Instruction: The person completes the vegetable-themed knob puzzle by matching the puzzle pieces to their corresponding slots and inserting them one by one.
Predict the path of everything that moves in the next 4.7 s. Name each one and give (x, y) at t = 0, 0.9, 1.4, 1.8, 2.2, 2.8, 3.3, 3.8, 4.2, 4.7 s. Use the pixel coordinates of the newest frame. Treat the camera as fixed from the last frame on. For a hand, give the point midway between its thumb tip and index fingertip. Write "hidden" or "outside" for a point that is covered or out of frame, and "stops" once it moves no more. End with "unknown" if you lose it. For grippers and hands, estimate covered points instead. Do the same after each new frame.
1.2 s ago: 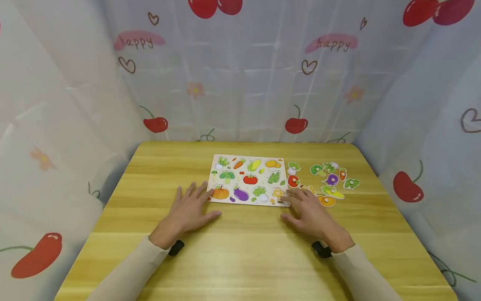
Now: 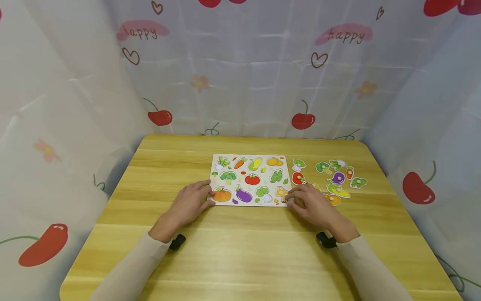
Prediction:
white turnip puzzle piece: (337, 165) (337, 165) (336, 165) (333, 163) (325, 156) (308, 157) (285, 160) (257, 164) (243, 166) (230, 165)
right hand: (289, 202) (339, 166) (340, 162) (338, 162) (328, 158) (311, 159) (288, 162) (260, 165) (246, 166) (232, 165)

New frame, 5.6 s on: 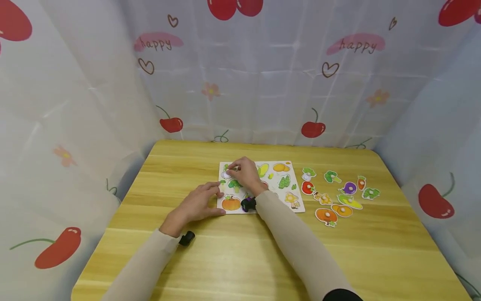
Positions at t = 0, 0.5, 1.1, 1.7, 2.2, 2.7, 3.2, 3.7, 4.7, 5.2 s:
right hand: (229, 171) (229, 171) (229, 171) (241, 170) (271, 168) (303, 178) (324, 191) (344, 194) (376, 193) (365, 182)

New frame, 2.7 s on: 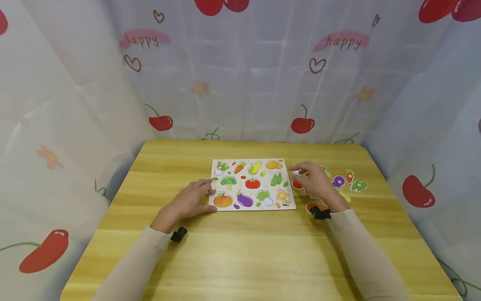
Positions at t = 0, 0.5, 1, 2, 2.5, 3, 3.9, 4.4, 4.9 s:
orange carrot puzzle piece: (349, 176) (349, 176) (349, 176) (349, 176) (349, 176) (349, 176) (322, 165) (291, 163) (266, 165)
left hand: (217, 204) (217, 203) (217, 203) (217, 202) (217, 202) (218, 195) stops
right hand: (292, 174) (313, 186) (333, 188) (363, 186) (352, 176) (351, 176) (324, 165) (294, 163) (268, 165)

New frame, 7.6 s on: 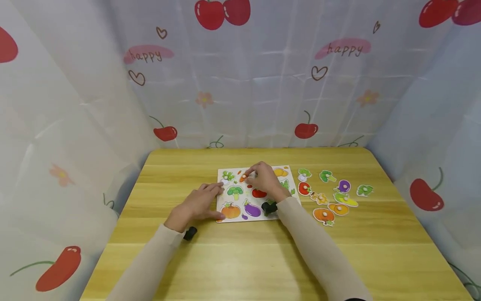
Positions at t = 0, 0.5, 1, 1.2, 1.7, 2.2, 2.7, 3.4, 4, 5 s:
yellow corn puzzle piece: (346, 200) (346, 200) (346, 200) (346, 200) (344, 199) (342, 199) (343, 199) (328, 192) (295, 182) (269, 180)
right hand: (248, 178) (263, 180) (285, 189) (298, 190) (330, 190) (342, 198) (346, 199) (328, 189) (296, 180) (271, 178)

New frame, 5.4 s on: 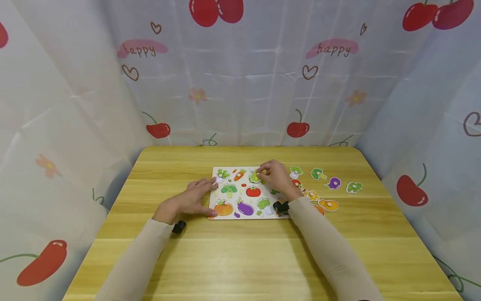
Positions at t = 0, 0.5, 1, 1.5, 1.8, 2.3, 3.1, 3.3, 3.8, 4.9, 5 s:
right hand: (259, 174) (258, 174) (257, 175) (256, 175) (256, 175) (256, 175) (259, 174) (263, 174) (272, 177) (307, 188) (310, 189)

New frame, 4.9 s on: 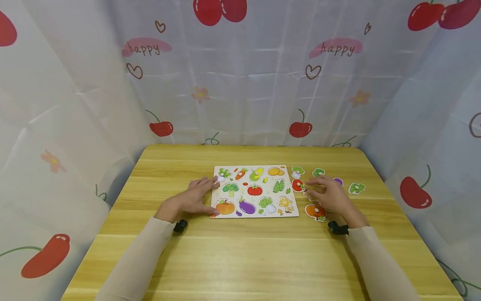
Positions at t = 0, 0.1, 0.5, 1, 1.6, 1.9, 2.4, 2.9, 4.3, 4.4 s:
orange-yellow potato puzzle piece: (330, 206) (330, 206) (330, 206) (330, 205) (331, 203) (330, 201) (328, 196) (320, 194) (297, 181) (295, 180)
right hand: (309, 188) (312, 190) (326, 197) (330, 204) (331, 205) (330, 201) (327, 197) (320, 192) (298, 179) (296, 178)

